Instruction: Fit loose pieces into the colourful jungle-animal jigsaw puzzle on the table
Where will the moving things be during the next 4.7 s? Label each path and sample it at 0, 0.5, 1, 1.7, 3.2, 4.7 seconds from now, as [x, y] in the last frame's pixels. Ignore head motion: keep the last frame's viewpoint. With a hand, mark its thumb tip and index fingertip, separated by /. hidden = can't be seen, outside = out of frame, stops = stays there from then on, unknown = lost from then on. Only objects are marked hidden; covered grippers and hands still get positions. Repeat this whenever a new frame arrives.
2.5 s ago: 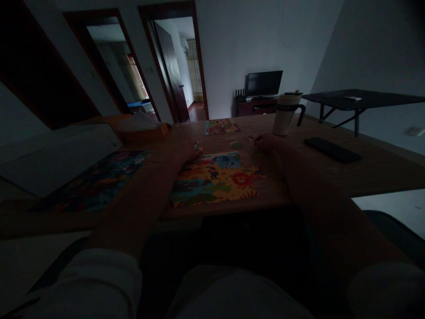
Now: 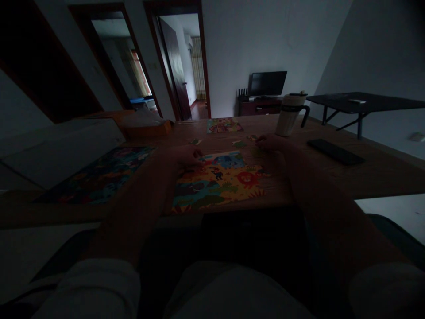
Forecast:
jungle-animal jigsaw puzzle: [218, 179] [218, 179] [218, 179] [221, 180] [229, 180] [229, 180]
right hand: [257, 146]/[254, 144] [257, 146]/[254, 145] [257, 146]/[255, 145] [258, 146]/[255, 145] [257, 155]/[259, 150] [223, 155]/[223, 152]

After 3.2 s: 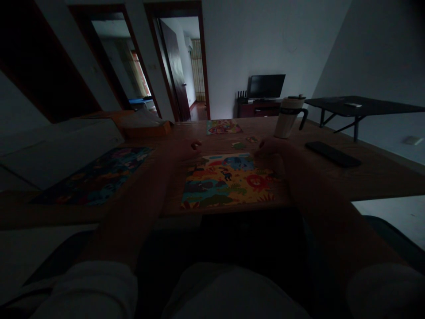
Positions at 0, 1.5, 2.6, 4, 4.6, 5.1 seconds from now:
jungle-animal jigsaw puzzle: [228, 181] [228, 181] [230, 178] [208, 163] stops
orange puzzle piece: hidden [222, 153] [244, 138] [243, 163] [243, 167] [243, 167]
left hand: [200, 151]/[202, 146] [220, 155]/[220, 149] [247, 204]/[260, 189] [229, 177]/[235, 166] [237, 180]/[235, 183] [236, 178]/[235, 182]
right hand: [257, 156]/[258, 151] [223, 157]/[222, 153] [248, 135]/[247, 135] [244, 169]/[246, 163] [239, 166]/[249, 165] [240, 167]/[251, 165]

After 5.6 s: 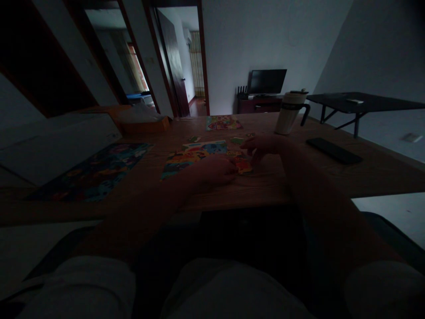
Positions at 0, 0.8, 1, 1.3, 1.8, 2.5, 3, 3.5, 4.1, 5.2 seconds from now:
left hand: [236, 176]/[234, 179] [236, 176]/[233, 180] [236, 176]/[234, 180] [235, 177]/[234, 179] [235, 176]/[233, 180] [236, 176]/[236, 178] [237, 176]/[237, 178] [238, 175]/[237, 175] [242, 173]/[240, 169] [238, 171]/[236, 173]

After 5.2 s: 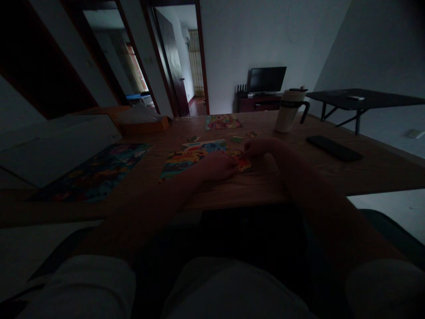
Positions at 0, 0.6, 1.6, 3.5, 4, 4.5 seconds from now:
jungle-animal jigsaw puzzle: [205, 159] [205, 159] [206, 159] [225, 166] stops
green puzzle piece: [236, 138] [236, 138] [236, 138] [240, 138] [239, 139] [245, 133]
left hand: [237, 170]/[236, 172] [239, 173]/[241, 164] [195, 151]/[193, 148] [197, 149]/[198, 145] [198, 149]/[199, 149] [191, 143]/[191, 139]
right hand: [238, 163]/[248, 158] [235, 162]/[245, 162] [239, 159]/[244, 154] [241, 148]/[239, 142] [238, 142]/[242, 141] [242, 139]/[245, 131]

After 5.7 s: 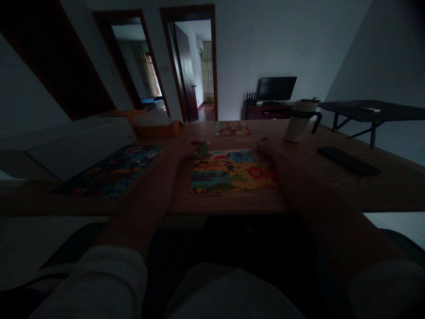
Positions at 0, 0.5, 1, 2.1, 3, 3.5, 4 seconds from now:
green puzzle piece: [203, 151] [203, 153] [203, 154] [230, 148] [265, 150] [258, 148] [254, 152]
left hand: [199, 146]/[204, 144] [202, 147]/[206, 147] [205, 160]/[204, 152] [228, 146]/[236, 140] [225, 155]/[225, 152] stops
right hand: [259, 145]/[262, 141] [257, 144]/[260, 143] [256, 145]/[258, 145] [232, 141]/[231, 144] [265, 145]/[263, 142] [257, 148]/[255, 147] [252, 153]/[247, 152]

